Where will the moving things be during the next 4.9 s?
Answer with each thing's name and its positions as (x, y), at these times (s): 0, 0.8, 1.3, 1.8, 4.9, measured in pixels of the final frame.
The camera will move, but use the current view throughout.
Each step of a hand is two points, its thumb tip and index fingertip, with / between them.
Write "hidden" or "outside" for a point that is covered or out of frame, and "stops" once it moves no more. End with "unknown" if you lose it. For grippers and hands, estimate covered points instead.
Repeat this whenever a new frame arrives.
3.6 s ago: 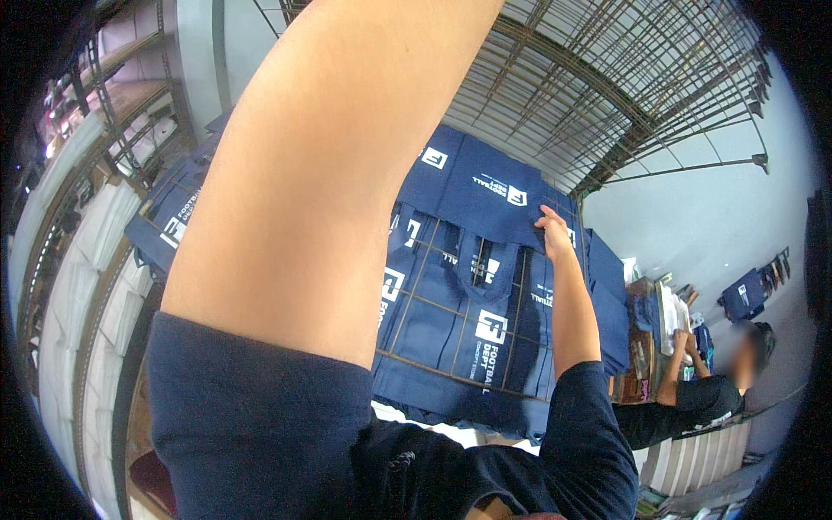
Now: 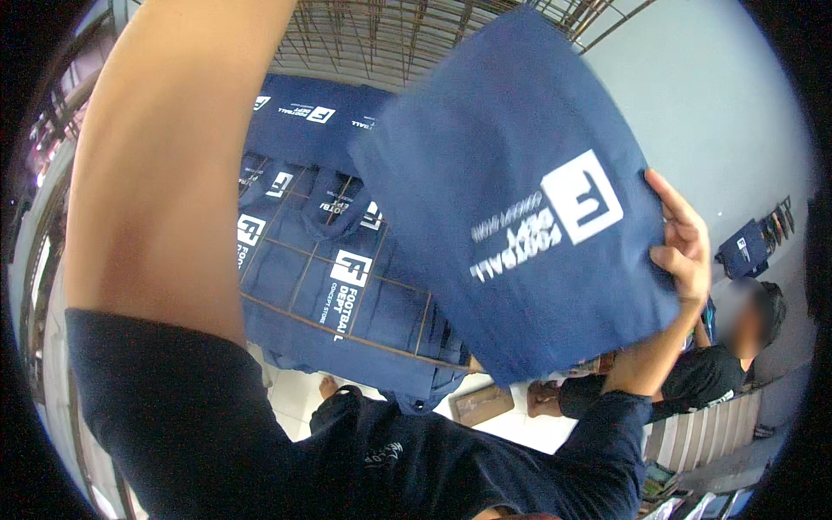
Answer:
navy tote bag with white logo: (520, 214) (465, 165) (464, 164) (463, 163) (399, 145)
right hand: (650, 260)/(638, 179) (510, 195)/(516, 174) (509, 191)/(516, 173) (507, 190)/(513, 172) (310, 162)/(373, 23)

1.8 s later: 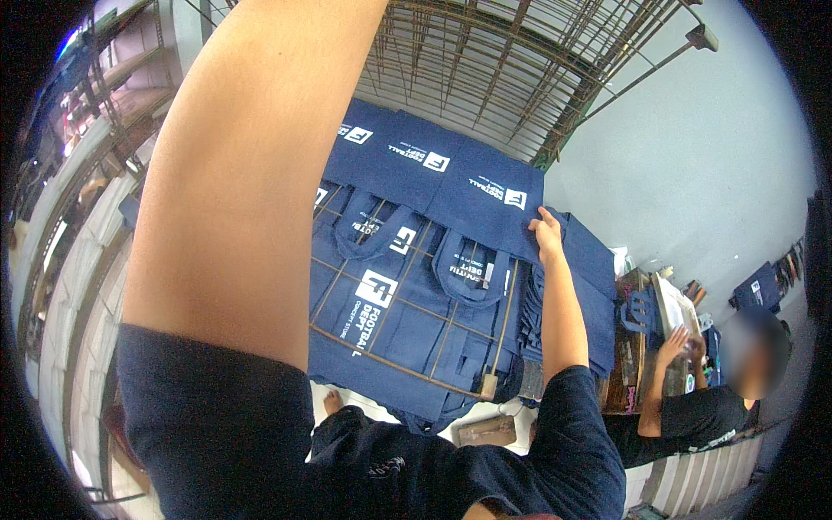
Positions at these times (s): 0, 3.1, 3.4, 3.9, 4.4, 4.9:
navy tote bag with white logo: (490, 195) (437, 176) stops
navy tote bag with white logo: hidden (435, 231) (139, 190) (144, 131) (178, 148) (182, 149)
left hand: outside (226, 6)/outside (212, 10)/outside (204, 22)/outside stops
right hand: (531, 225)/(538, 208) (364, 189)/(427, 64) (148, 166)/(136, 129) (167, 143)/(191, 112) (204, 152)/(228, 137) (208, 154)/(224, 146)

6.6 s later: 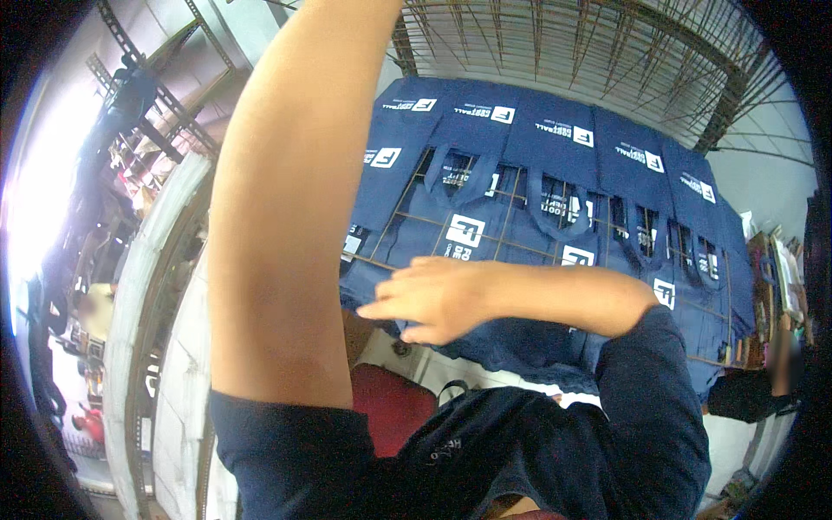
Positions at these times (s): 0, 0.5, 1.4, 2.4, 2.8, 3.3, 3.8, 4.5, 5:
navy tote bag with white logo: hidden hidden hidden hidden (788, 287) (736, 288) (764, 317) (796, 350) (548, 167)
right hand: (410, 339)/(367, 313) (664, 243)/(705, 132) unknown

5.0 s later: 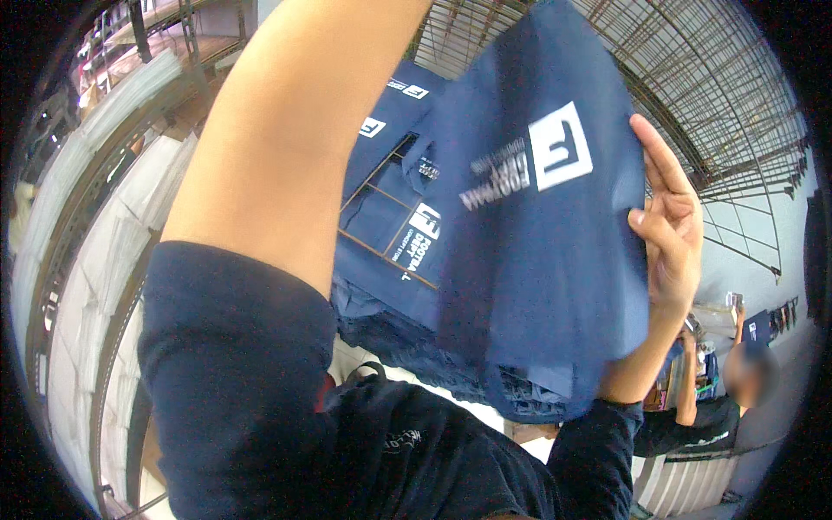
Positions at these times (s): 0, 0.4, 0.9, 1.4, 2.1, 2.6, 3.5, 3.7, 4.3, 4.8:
navy tote bag with white logo: (533, 188) (438, 167) (430, 173) (424, 173) (422, 175) (420, 172) (423, 168) (426, 168) stops
right hand: (631, 217)/(638, 124) (485, 215)/(506, 185) (480, 215)/(494, 191) (471, 214)/(489, 192) (469, 211)/(494, 193) (474, 211)/(487, 195) (473, 207)/(483, 192) (474, 205)/(486, 192) (564, 277)/(579, 257) (642, 376)/(647, 374)

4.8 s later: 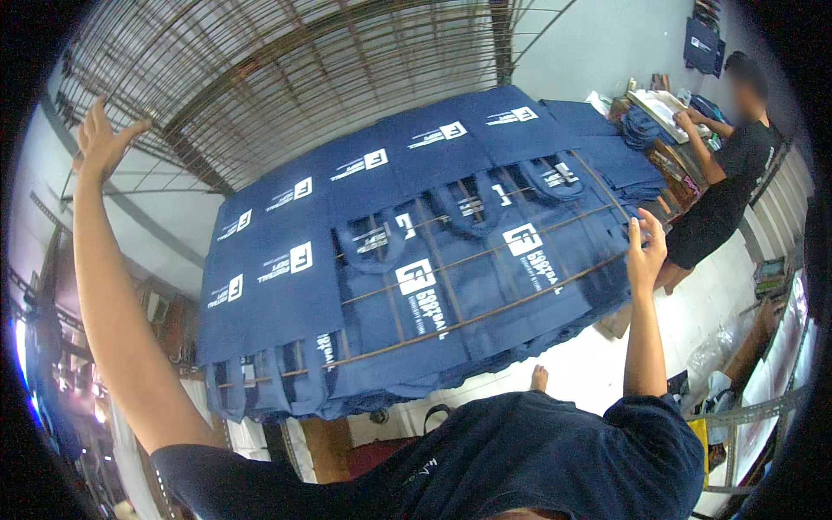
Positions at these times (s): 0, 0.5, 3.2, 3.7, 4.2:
navy tote bag with white logo: hidden hidden (570, 190) (380, 207) (394, 236)
left hand: (139, 123)/(101, 89) outside unknown
right hand: (634, 221)/(639, 211) (610, 216)/(617, 197) (623, 190)/(567, 131) (461, 206)/(448, 151) (457, 231)/(446, 202)

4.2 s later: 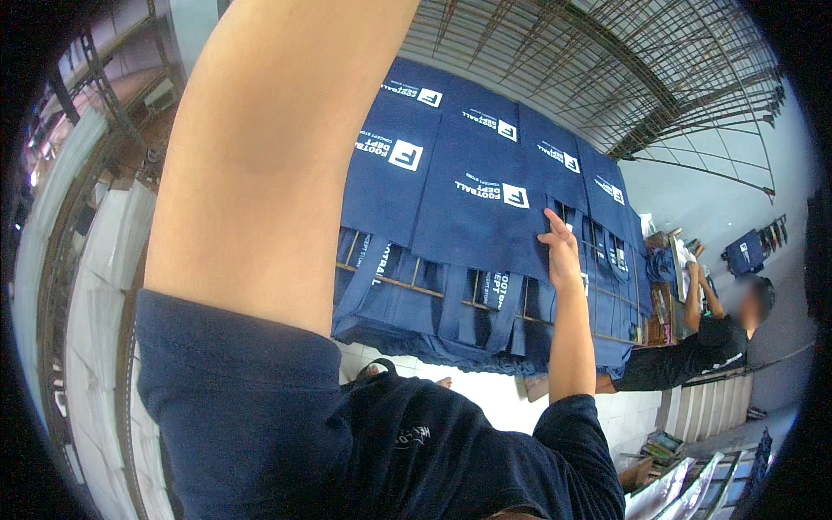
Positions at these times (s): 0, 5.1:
right hand: (543, 240)/(544, 211) (688, 279)/(694, 232)

